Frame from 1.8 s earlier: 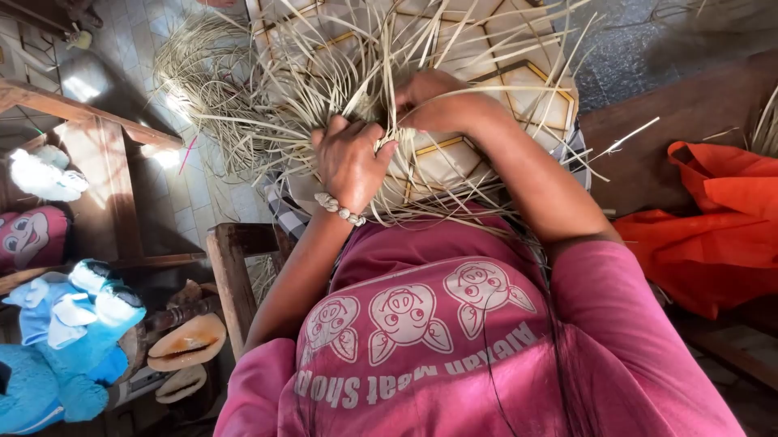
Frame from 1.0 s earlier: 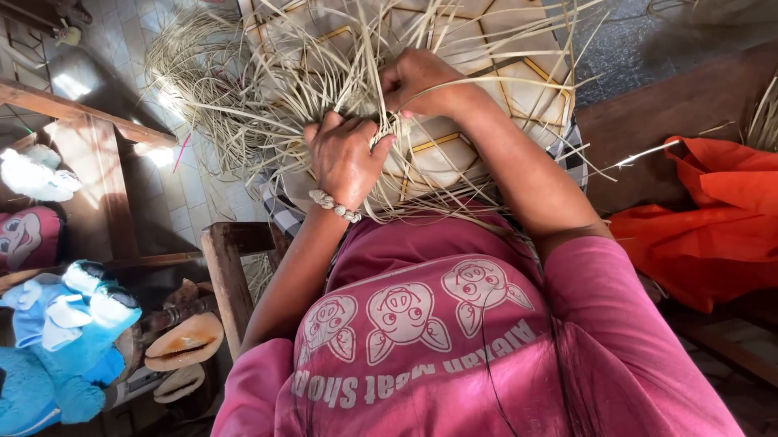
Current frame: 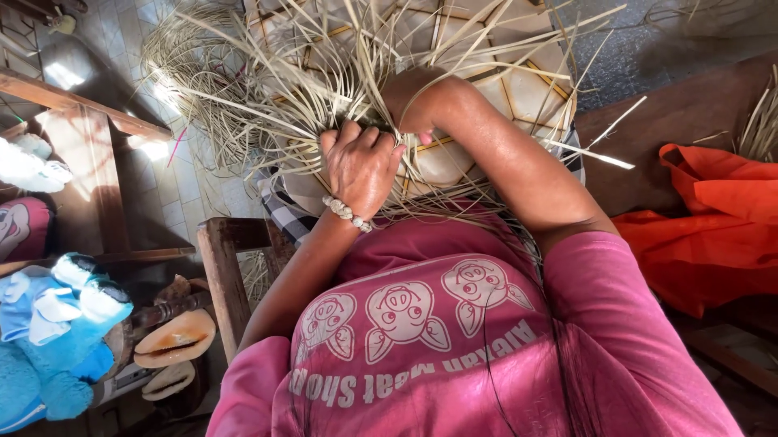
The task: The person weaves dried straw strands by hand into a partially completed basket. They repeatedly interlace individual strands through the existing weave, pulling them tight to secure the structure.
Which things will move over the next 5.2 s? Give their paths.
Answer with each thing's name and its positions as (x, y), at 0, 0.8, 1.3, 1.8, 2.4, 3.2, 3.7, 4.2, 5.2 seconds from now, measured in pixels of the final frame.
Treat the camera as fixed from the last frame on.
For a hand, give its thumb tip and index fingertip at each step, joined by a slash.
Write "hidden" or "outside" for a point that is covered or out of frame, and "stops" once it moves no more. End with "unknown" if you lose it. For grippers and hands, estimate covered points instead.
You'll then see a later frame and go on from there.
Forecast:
partially woven straw basket: (370, 119) (375, 124) (367, 125) (371, 113) (377, 96) (373, 115) (374, 132) (368, 132) (375, 129)
left hand: (404, 144)/(386, 153) (395, 147)/(395, 149) (395, 153)/(394, 142) (410, 129)/(391, 117) (411, 101)/(391, 97) (401, 130)/(395, 119) (393, 149)/(390, 140) (347, 112)/(336, 95) (378, 141)/(390, 117)
right hand: (421, 138)/(424, 136) (401, 151)/(402, 143) (390, 161)/(388, 154) (359, 242)/(337, 235) (357, 254)/(328, 237) outside (393, 164)/(382, 157) (401, 142)/(396, 126) (432, 168)/(421, 162)

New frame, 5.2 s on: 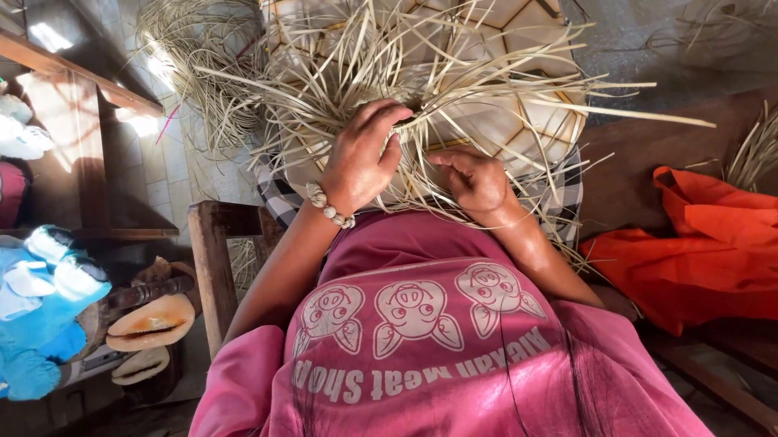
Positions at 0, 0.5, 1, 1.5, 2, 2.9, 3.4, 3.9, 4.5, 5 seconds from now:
partially woven straw basket: (391, 121) (396, 117) (374, 112) (382, 117) (375, 115) (375, 125) (383, 125) (374, 130) (370, 129) (355, 132)
left hand: (393, 134)/(409, 110) (411, 137)/(413, 134) (445, 212)/(476, 211) (391, 127)/(400, 113) (376, 123)/(374, 131) (320, 95)/(321, 99) (401, 112)/(401, 113) unknown
right hand: (444, 166)/(433, 160) (436, 142)/(428, 130) (393, 122)/(398, 119) (405, 124)/(405, 135) (394, 133)/(394, 131) (412, 124)/(421, 126) (410, 120)/(411, 129) (416, 135)/(413, 134) (397, 140)/(398, 140) (377, 202)/(387, 206)

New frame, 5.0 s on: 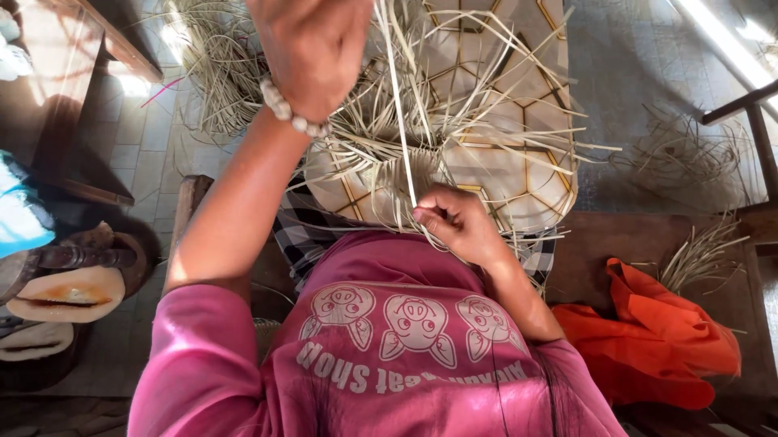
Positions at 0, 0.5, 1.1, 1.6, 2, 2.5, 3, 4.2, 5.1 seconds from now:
partially woven straw basket: (391, 158) (391, 158) (427, 154) (418, 163) (413, 162) (406, 168) (410, 168) (419, 172) (400, 175)
right hand: (415, 215)/(422, 221) (503, 151)/(498, 143) (473, 172)/(470, 168) (439, 173)/(432, 193) (435, 162)/(434, 141) (420, 155)/(434, 159) (426, 152)/(430, 155) (438, 158)/(446, 159) (430, 177)/(420, 155)

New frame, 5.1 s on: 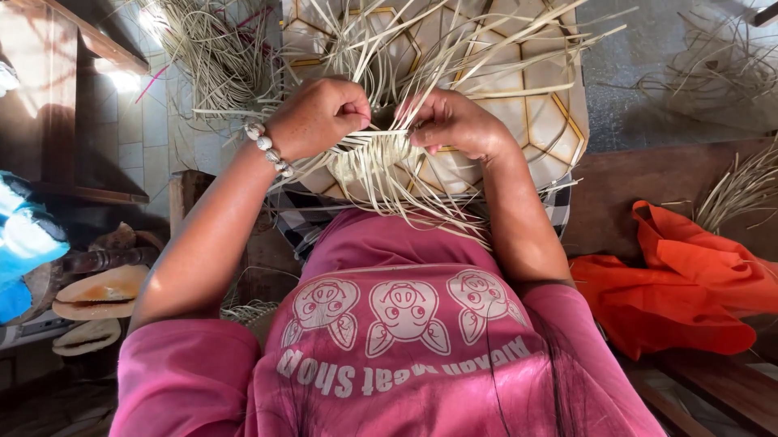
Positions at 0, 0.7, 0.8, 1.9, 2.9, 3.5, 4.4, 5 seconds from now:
partially woven straw basket: (377, 146) (374, 151) (374, 152) (368, 154) (370, 156) (377, 158) (381, 163) (384, 165)
left hand: (369, 118)/(365, 125) (362, 120)/(361, 126) (362, 122)/(361, 129) (343, 129)/(338, 137) (355, 134)/(360, 132) (356, 161)/(360, 157) (364, 155)/(370, 158) (376, 148)/(372, 150)
right hand: (411, 143)/(397, 120) (404, 144)/(404, 145) (399, 151)/(396, 143) (396, 147)/(395, 143) (390, 156)/(390, 144) (401, 161)/(400, 157) (392, 170)/(391, 163) (390, 169)/(387, 159)

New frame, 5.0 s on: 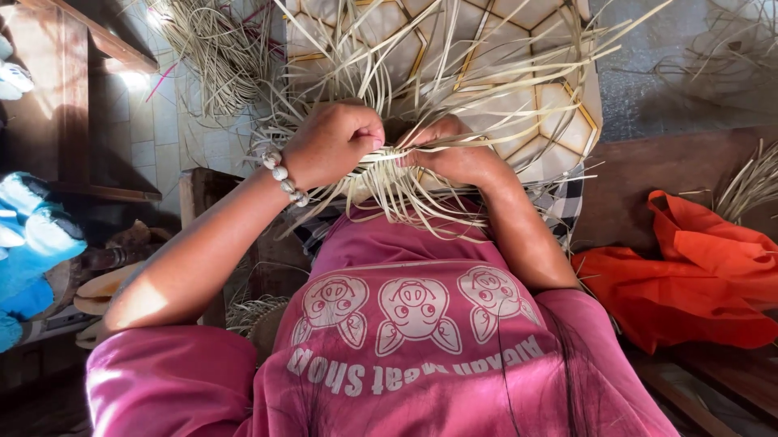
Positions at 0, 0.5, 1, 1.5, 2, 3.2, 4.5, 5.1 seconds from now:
left hand: (381, 143)/(377, 146) (375, 134)/(379, 131) (390, 144)/(388, 147) (369, 137)/(369, 142) (392, 141)/(393, 134) (357, 144)/(359, 143) (374, 159)/(383, 156) (383, 166)/(390, 163)
right hand: (396, 164)/(392, 155) (420, 141)/(398, 132) (419, 147)/(395, 136) (407, 103)/(413, 100) (421, 158)/(422, 167) (405, 147)/(402, 120) (409, 155)/(409, 152) (398, 157)/(395, 152)

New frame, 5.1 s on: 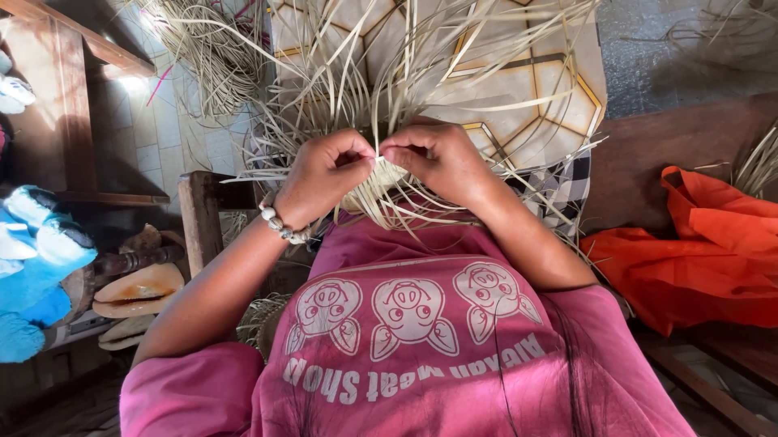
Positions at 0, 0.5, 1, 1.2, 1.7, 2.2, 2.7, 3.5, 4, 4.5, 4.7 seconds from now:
partially woven straw basket: (377, 168) (379, 166) (380, 159) (373, 144) (389, 154) (386, 160) (383, 158) (387, 163) (394, 101) (397, 98) (392, 94)
left hand: (370, 163)/(376, 159) (380, 171)/(378, 163) (373, 158)/(380, 168) (362, 136)/(369, 137) (391, 152)/(398, 148) (395, 147)/(400, 141) (390, 145)/(394, 143) (391, 152)/(386, 157) (404, 114)/(400, 113) (403, 108)/(403, 114) (393, 110)/(394, 111)

